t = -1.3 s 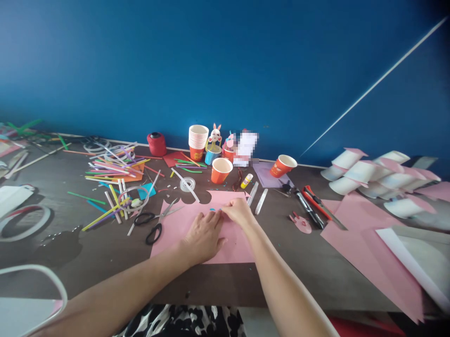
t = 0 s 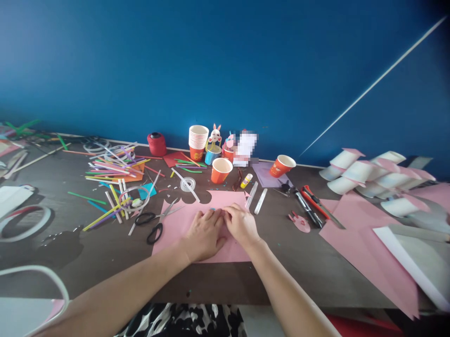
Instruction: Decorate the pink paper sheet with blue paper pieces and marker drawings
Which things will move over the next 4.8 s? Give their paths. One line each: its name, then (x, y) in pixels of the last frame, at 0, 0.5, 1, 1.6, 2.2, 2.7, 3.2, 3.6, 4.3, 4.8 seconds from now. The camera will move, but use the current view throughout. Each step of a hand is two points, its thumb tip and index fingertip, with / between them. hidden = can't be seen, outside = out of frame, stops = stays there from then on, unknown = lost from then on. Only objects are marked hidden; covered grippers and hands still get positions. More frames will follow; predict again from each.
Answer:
black and silver marker: (309, 209) (309, 209) (309, 209) (309, 209) (309, 209) (309, 209) (311, 204) (304, 204) (296, 211) (229, 237)
black marker cap: (319, 221) (319, 221) (319, 221) (319, 221) (319, 221) hidden hidden hidden (290, 225) (225, 267)
left hand: (226, 237)/(225, 217) (225, 238)/(223, 221) (225, 238)/(224, 222) (221, 239)/(221, 223) (210, 272)/(212, 278) (207, 298)/(217, 296) (209, 307)/(214, 310) (210, 309)/(212, 310) (209, 299)/(216, 296) (230, 276)/(222, 268)
right hand: (227, 212)/(222, 210) (230, 215)/(222, 207) (228, 217)/(218, 207) (251, 210)/(244, 202) (293, 215)/(289, 212) (319, 211)/(313, 207) (305, 205)/(305, 204) (302, 206)/(306, 201) (292, 208)/(290, 208) (221, 248)/(224, 240)

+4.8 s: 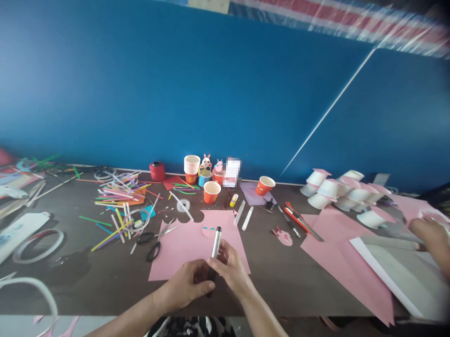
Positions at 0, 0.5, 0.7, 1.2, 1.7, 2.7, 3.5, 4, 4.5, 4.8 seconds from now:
black and silver marker: (215, 249) (217, 263) (223, 262) (237, 257) (234, 245) (222, 225) (220, 223) (228, 218) (223, 215) (224, 215)
black marker cap: (212, 274) (203, 277) (209, 275) (219, 267) (219, 255) (207, 247) (207, 241) (208, 239) (207, 243) (208, 245)
left hand: (216, 283)/(211, 279) (214, 284)/(218, 281) (218, 283)/(220, 278) (224, 273)/(225, 270) (226, 262)/(224, 263) (204, 245)/(212, 240) (205, 243)/(212, 237) (209, 242)/(213, 232) (207, 244)/(213, 234) (207, 246)/(213, 233)
right hand: (208, 258)/(212, 252) (210, 257)/(209, 268) (219, 250)/(217, 267) (237, 241)/(232, 259) (234, 230)/(231, 245) (219, 227)/(214, 221) (220, 229)/(214, 225) (227, 221)/(223, 215) (225, 215)/(225, 222) (223, 216)/(223, 223)

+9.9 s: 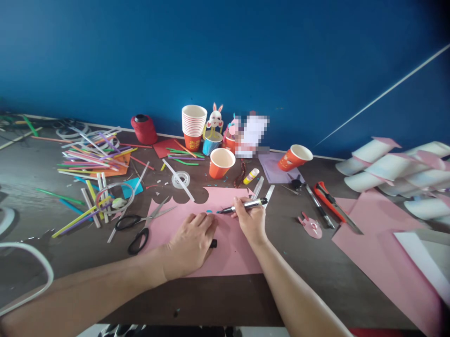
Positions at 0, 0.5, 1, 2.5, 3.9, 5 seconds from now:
black marker cap: (214, 243) (214, 244) (214, 244) (214, 243) (214, 244) (215, 253)

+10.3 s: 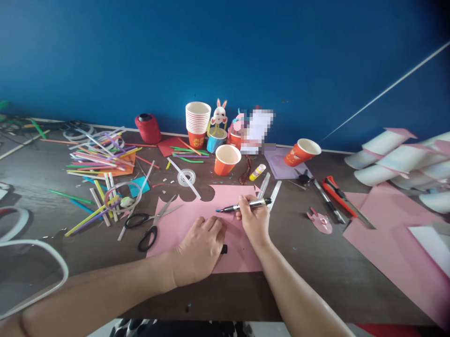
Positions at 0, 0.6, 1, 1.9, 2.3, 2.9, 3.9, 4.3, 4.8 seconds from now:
black and silver marker: (245, 206) (246, 206) (244, 206) (243, 206) (248, 205) (260, 214) (237, 233) (316, 204) (291, 188)
black marker cap: (224, 249) (224, 249) (224, 249) (224, 249) (224, 248) (217, 233) (208, 234) (276, 190) (290, 176)
left hand: (221, 245)/(226, 227) (221, 246)/(226, 227) (221, 246)/(226, 227) (222, 246)/(226, 228) (223, 246)/(228, 228) (221, 234)/(229, 222) (213, 236)/(214, 237) (225, 242)/(223, 228) (229, 270)/(235, 255)
right hand: (240, 197)/(239, 208) (241, 197)/(241, 209) (240, 197)/(239, 209) (237, 198)/(237, 208) (243, 196)/(243, 208) (262, 201)/(254, 213) (218, 232)/(212, 237) (303, 208)/(290, 195) (280, 198)/(283, 177)

